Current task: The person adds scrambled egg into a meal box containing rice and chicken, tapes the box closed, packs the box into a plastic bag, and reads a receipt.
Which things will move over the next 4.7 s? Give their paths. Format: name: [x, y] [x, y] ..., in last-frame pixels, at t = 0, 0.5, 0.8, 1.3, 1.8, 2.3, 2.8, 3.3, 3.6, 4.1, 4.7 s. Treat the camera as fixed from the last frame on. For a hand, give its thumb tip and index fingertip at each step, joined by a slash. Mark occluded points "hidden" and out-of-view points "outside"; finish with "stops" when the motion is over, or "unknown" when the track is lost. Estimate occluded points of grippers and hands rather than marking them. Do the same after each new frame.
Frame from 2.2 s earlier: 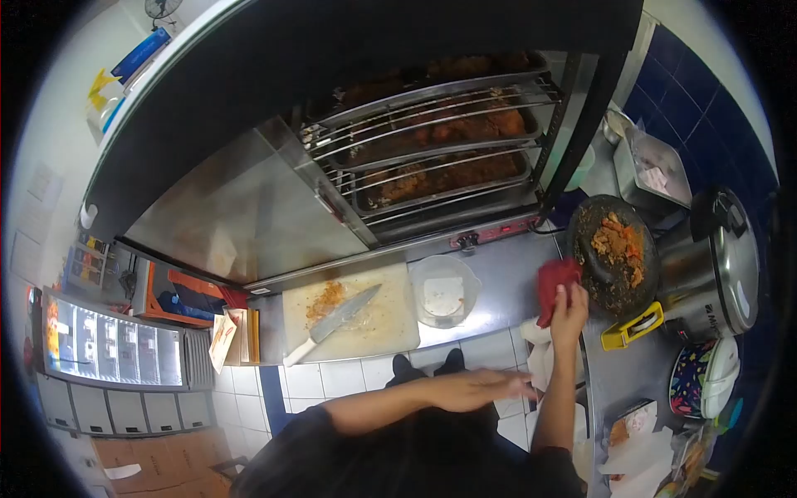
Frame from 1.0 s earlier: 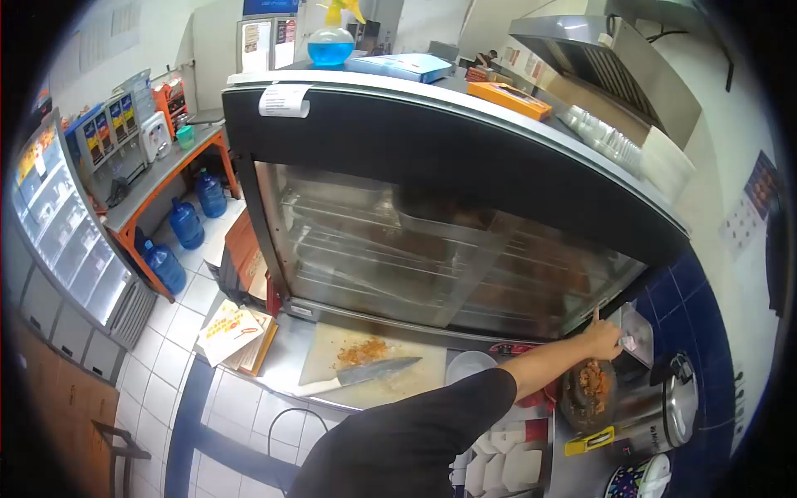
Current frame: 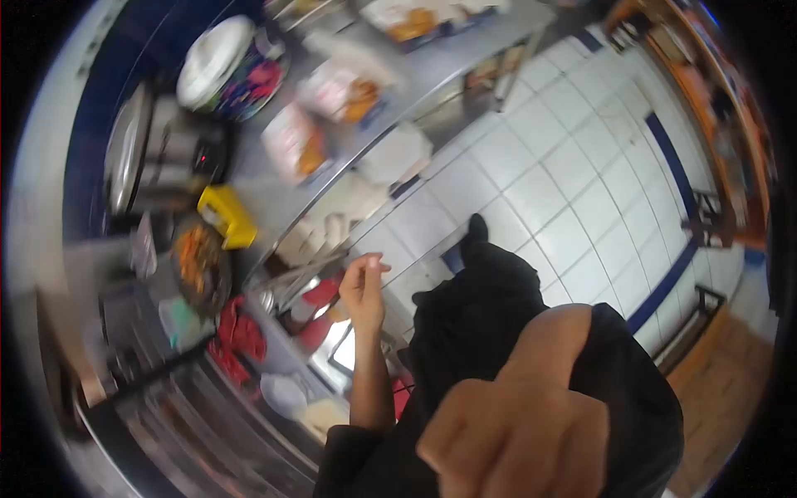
left hand: [375, 262]/[380, 258] [495, 34]/[535, 51] [540, 36]/[542, 39] outside outside outside outside outside outside outside outside
right hand: outside [531, 113]/[537, 91] outside/[511, 22] outside outside outside outside outside outside outside [649, 14]/[646, 17]

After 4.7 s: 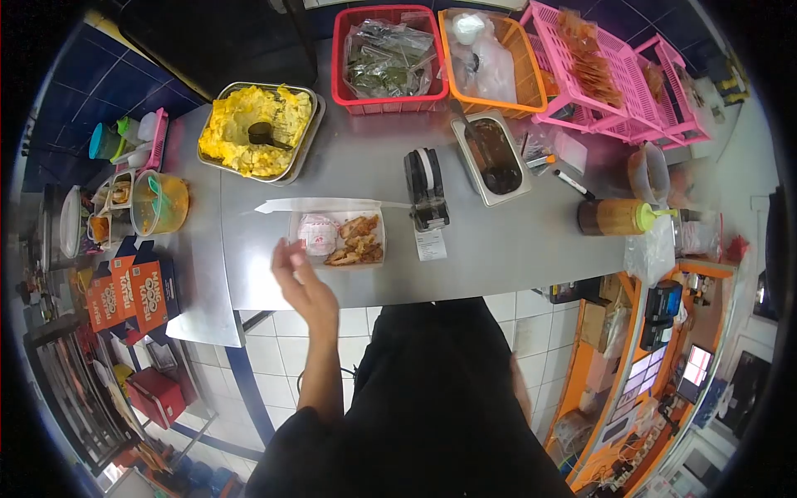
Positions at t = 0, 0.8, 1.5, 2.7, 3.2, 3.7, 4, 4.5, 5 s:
black serving spoon: [265, 136] [265, 136] [265, 136] [250, 133] [238, 115] [251, 136] [258, 145] [263, 103] [378, 240]
left hand: [294, 255]/[279, 240] [382, 321]/[300, 324] [175, 254]/[152, 256] [176, 254]/[163, 251] [178, 255]/[164, 252] [178, 259]/[160, 255] [180, 267]/[164, 260] [195, 255]/[183, 238] [213, 239]/[203, 222]
right hand: [520, 361]/[505, 362] [559, 112]/[562, 86] [415, 76]/[420, 65] [255, 140]/[246, 124] [252, 125]/[229, 111] [256, 138]/[248, 129] [262, 148]/[266, 149] [273, 100]/[271, 102] [377, 263]/[392, 227]

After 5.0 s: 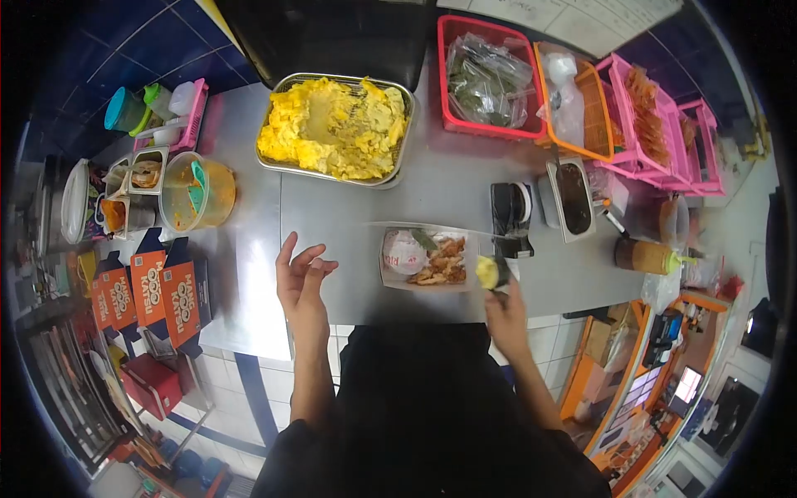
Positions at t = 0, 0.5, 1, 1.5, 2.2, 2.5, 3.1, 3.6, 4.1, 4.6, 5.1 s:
black serving spoon: [493, 274] [504, 267] [465, 265] [496, 237] [380, 139] [433, 133] [478, 261] [385, 153] stops
left hand: [316, 260]/[295, 235] [309, 277]/[286, 252] [296, 294]/[285, 276] [280, 292]/[270, 275] [263, 308]/[253, 295] [264, 290]/[255, 274] [320, 269]/[310, 246] [316, 277]/[307, 254] [443, 299]/[443, 281] [623, 313]/[623, 297] [611, 321]/[605, 305]
right hand: [489, 294]/[505, 262] [502, 291]/[509, 258] [474, 288]/[470, 256] [491, 261]/[478, 220] [361, 139]/[369, 141] [420, 122]/[420, 131] [478, 282]/[490, 255] [552, 171]/[571, 113] [649, 290]/[637, 293] [638, 240]/[632, 238] [620, 187]/[620, 185]

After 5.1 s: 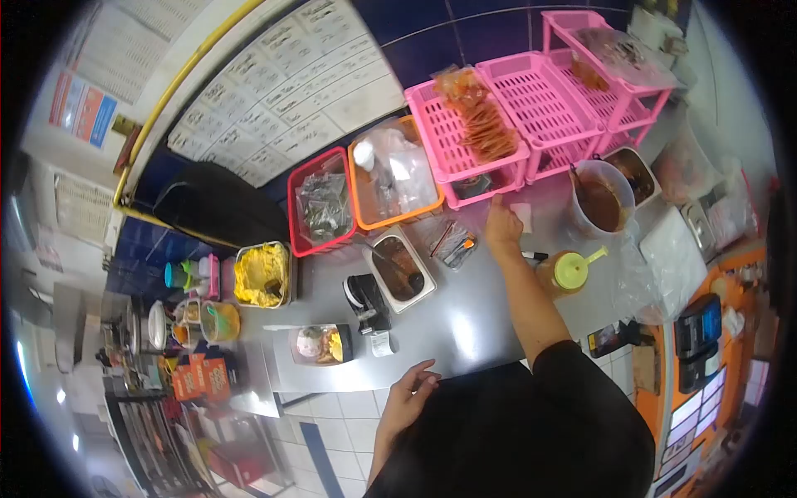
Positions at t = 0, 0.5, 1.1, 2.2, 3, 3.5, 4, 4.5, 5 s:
small clear plastic sauce bag: [518, 217] [482, 276] [415, 368] [465, 374] [481, 390] [610, 426] [657, 440] [672, 440] [654, 429]
left hand: [433, 381]/[431, 364] [392, 373]/[391, 353] [411, 362]/[410, 357] [454, 366]/[457, 367] [485, 393]/[478, 393] [608, 414]/[604, 421] [663, 426]/[657, 426] [669, 447]/[683, 427] [655, 437]/[661, 419]
right hand: [487, 214]/[491, 211] [476, 206]/[480, 197] [416, 364]/[420, 346] [467, 390]/[475, 371] [484, 408]/[491, 395] [601, 450]/[610, 440] [657, 458]/[652, 448] [690, 437]/[668, 435] unknown

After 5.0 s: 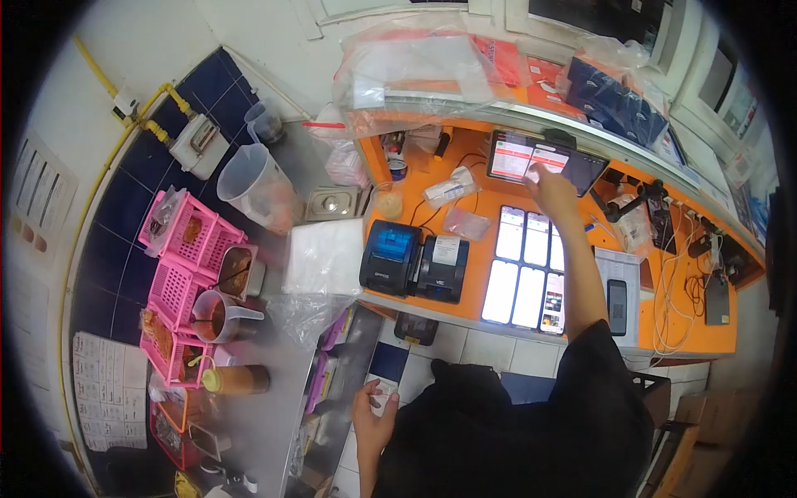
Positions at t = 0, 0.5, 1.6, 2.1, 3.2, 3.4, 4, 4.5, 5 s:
sauce squeeze bottle with green cap: [237, 380] [237, 380] [237, 380] [237, 380] [220, 413] [205, 407] [172, 397] [174, 387] [186, 386]
small clear plastic sauce bag: [381, 395] [397, 396] [396, 392] [392, 394] [233, 475] [219, 466] [213, 455] [216, 446] [226, 443]
left hand: [395, 397]/[377, 382] [412, 396]/[393, 380] [410, 395]/[391, 381] [403, 397]/[385, 381] [230, 482]/[231, 474] [216, 474]/[218, 464] [198, 454]/[208, 440] [202, 445]/[212, 432] [212, 442]/[224, 428]
right hand: [528, 180]/[534, 171] [510, 208]/[507, 178] [509, 215]/[506, 178] [481, 231]/[484, 198] [215, 428]/[191, 418] [203, 425]/[189, 432] [180, 427]/[170, 436] [184, 418]/[174, 427] [196, 414]/[184, 425]

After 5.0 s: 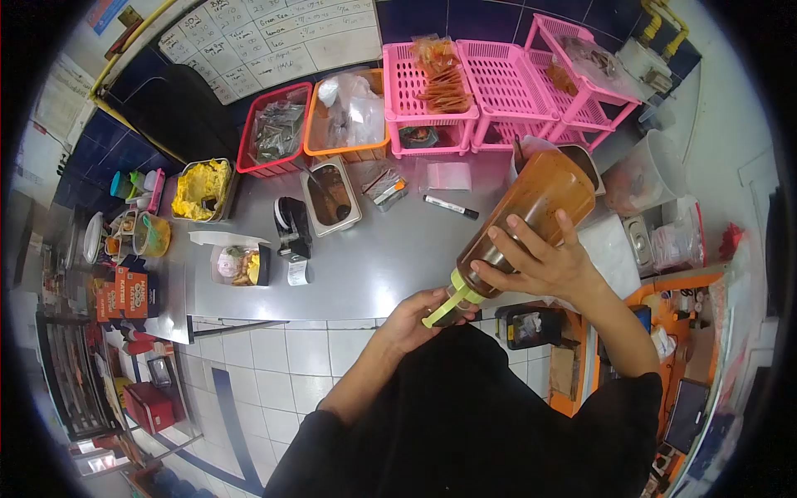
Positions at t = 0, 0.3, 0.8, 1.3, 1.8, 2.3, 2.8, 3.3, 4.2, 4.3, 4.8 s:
sauce squeeze bottle with green cap: [526, 225] [510, 234] [468, 230] [464, 229] stops
small clear plastic sauce bag: [448, 306] [444, 315] [391, 314] [311, 322] [233, 350] [203, 285] [213, 239] hidden hidden hidden hidden
left hand: [439, 289]/[470, 293] [438, 295]/[463, 300] [371, 310]/[396, 294] [287, 330]/[305, 314] [224, 357]/[226, 352] [204, 286]/[211, 284] [186, 267]/[175, 256] [210, 270]/[207, 257] [214, 275]/[218, 272] [215, 275]/[218, 268] [211, 293]/[216, 260]
right hand: [499, 265]/[477, 260] [496, 268]/[476, 261] [456, 242]/[489, 212] [305, 352]/[297, 338] [231, 355]/[227, 338] [264, 289]/[267, 272] [246, 247]/[248, 226] [239, 279]/[239, 254] [241, 263]/[256, 260] [244, 265]/[255, 252] [231, 294]/[214, 270]

